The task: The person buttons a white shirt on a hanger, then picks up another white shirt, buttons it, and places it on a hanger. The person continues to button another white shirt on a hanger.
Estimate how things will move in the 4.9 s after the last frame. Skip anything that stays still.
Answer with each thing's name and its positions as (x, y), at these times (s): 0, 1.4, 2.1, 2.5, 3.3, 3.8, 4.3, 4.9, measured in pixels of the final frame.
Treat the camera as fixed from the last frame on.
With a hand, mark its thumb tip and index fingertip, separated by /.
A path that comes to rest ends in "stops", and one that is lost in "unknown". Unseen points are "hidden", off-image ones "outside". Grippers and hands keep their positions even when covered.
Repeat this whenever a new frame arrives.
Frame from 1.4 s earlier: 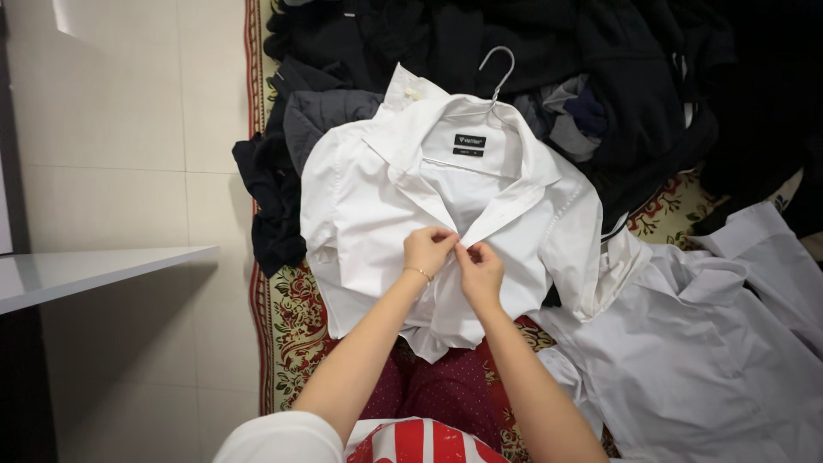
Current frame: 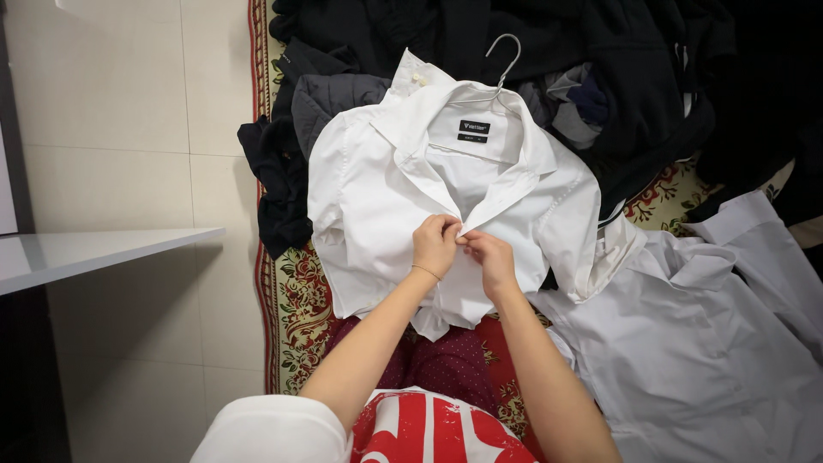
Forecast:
left hand: (456, 224)/(456, 224) (457, 238)/(444, 224) (459, 236)/(450, 223) (455, 231)/(451, 222) (422, 200)/(421, 191) (455, 188)/(461, 186) (473, 190)/(465, 191) (466, 192)/(463, 200)
right hand: (470, 240)/(463, 239) (462, 245)/(466, 247) (469, 232)/(468, 240) (464, 233)/(466, 240) (493, 202)/(490, 207) (493, 200)/(493, 200) (474, 198)/(482, 196) (482, 211)/(485, 209)

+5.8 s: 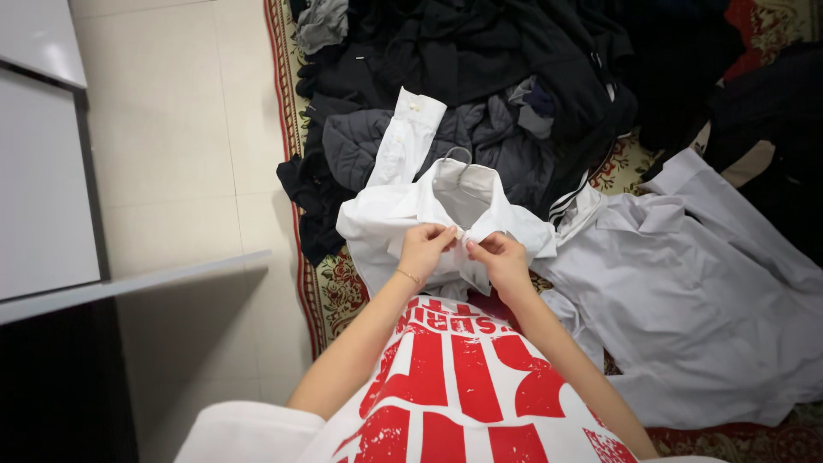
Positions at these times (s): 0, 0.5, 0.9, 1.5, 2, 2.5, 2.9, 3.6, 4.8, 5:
white collared shirt on a wire hanger: (450, 235) (450, 248) (451, 253) stops
left hand: (454, 229)/(455, 239) (461, 238)/(464, 247) (462, 249)/(461, 245) (459, 249)/(458, 246) (457, 256)/(460, 250) (465, 262)/(466, 256) (463, 255)/(467, 249) (461, 257)/(464, 262) (461, 254)/(456, 245) (435, 235)/(445, 240)
right hand: (472, 245)/(473, 247) (473, 249)/(474, 256) (473, 251)/(474, 256) (473, 255)/(473, 255) (469, 260)/(467, 259) (474, 257)/(474, 255) (470, 263)/(473, 257) (468, 269)/(472, 269) (471, 251)/(469, 260) (469, 256)/(468, 264)

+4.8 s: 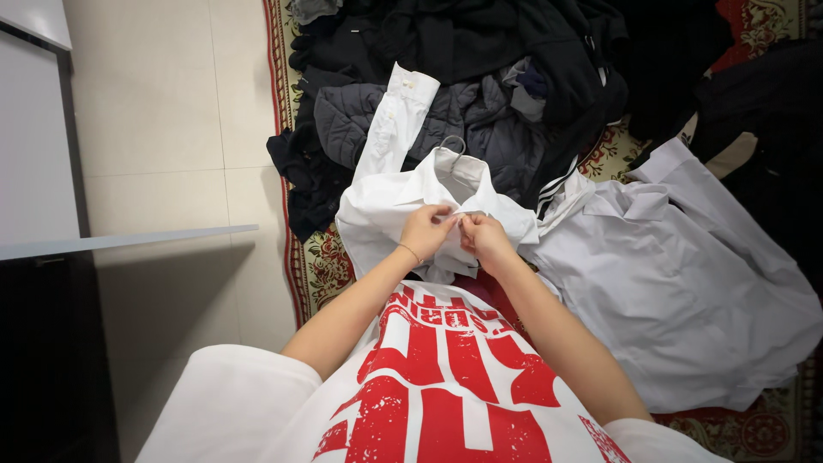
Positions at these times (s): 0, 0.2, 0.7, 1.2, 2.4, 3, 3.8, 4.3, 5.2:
left hand: (454, 220)/(449, 211) (429, 201)/(438, 208) (440, 173)/(442, 175) (429, 171)/(443, 164) (475, 169)/(473, 172) (470, 168)/(470, 166) (459, 177)/(461, 185) (470, 182)/(471, 186) (468, 182)/(468, 182)
right hand: (464, 218)/(461, 227) (462, 223)/(460, 231) (458, 221)/(457, 225) (502, 185)/(501, 186) (486, 176)/(490, 166) (490, 179)/(488, 163) (473, 184)/(473, 183) (472, 190)/(471, 185) (481, 186)/(482, 187)

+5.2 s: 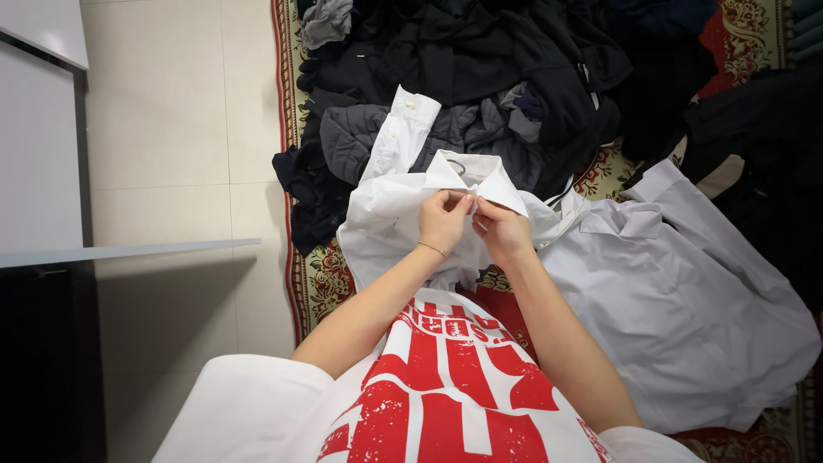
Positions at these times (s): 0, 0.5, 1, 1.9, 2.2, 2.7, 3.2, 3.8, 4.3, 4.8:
left hand: (469, 197)/(469, 197) (465, 195)/(466, 198) (468, 204)/(469, 202) (466, 211)/(468, 207) (463, 219)/(460, 217) (456, 221)/(456, 216) (453, 221)/(454, 220) (455, 220)/(455, 217) (457, 218)/(452, 216) (455, 223)/(451, 211)
right hand: (482, 201)/(482, 202) (479, 207)/(479, 195) (476, 206)/(478, 197) (474, 209)/(476, 205) (469, 216)/(468, 211) (468, 217)/(467, 213) (461, 221)/(466, 211) (461, 213)/(467, 208) (458, 212)/(463, 206) (455, 213)/(461, 207)

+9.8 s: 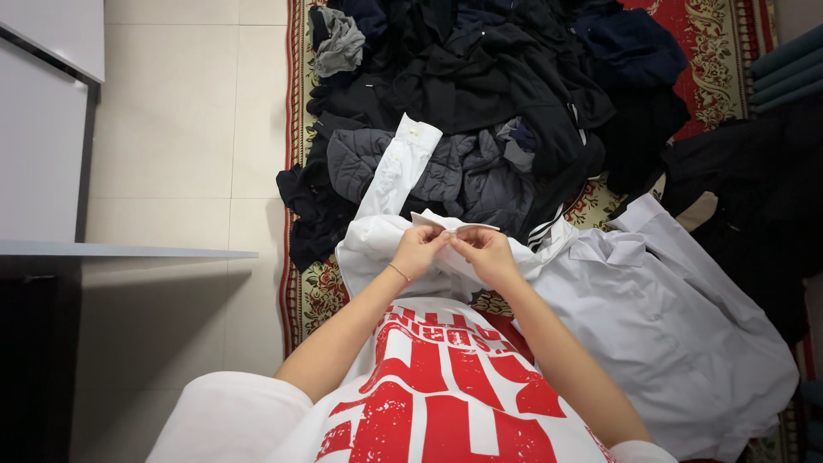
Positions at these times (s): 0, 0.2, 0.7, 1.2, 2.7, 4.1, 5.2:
white collared shirt on a wire hanger: (440, 256) (439, 256) (439, 252) (440, 257) (442, 252) (455, 239) (494, 212)
left hand: (448, 235)/(451, 238) (450, 238)/(454, 241) (448, 243)/(447, 239) (454, 240)/(455, 240) (442, 252)/(445, 248) (432, 247)/(428, 239) (395, 112)/(368, 110)
right hand: (455, 241)/(455, 241) (456, 243)/(455, 243) (460, 244)/(456, 249) (460, 246)/(461, 248) (518, 191)/(511, 198) (515, 175)/(514, 171) (616, 57)/(615, 67)

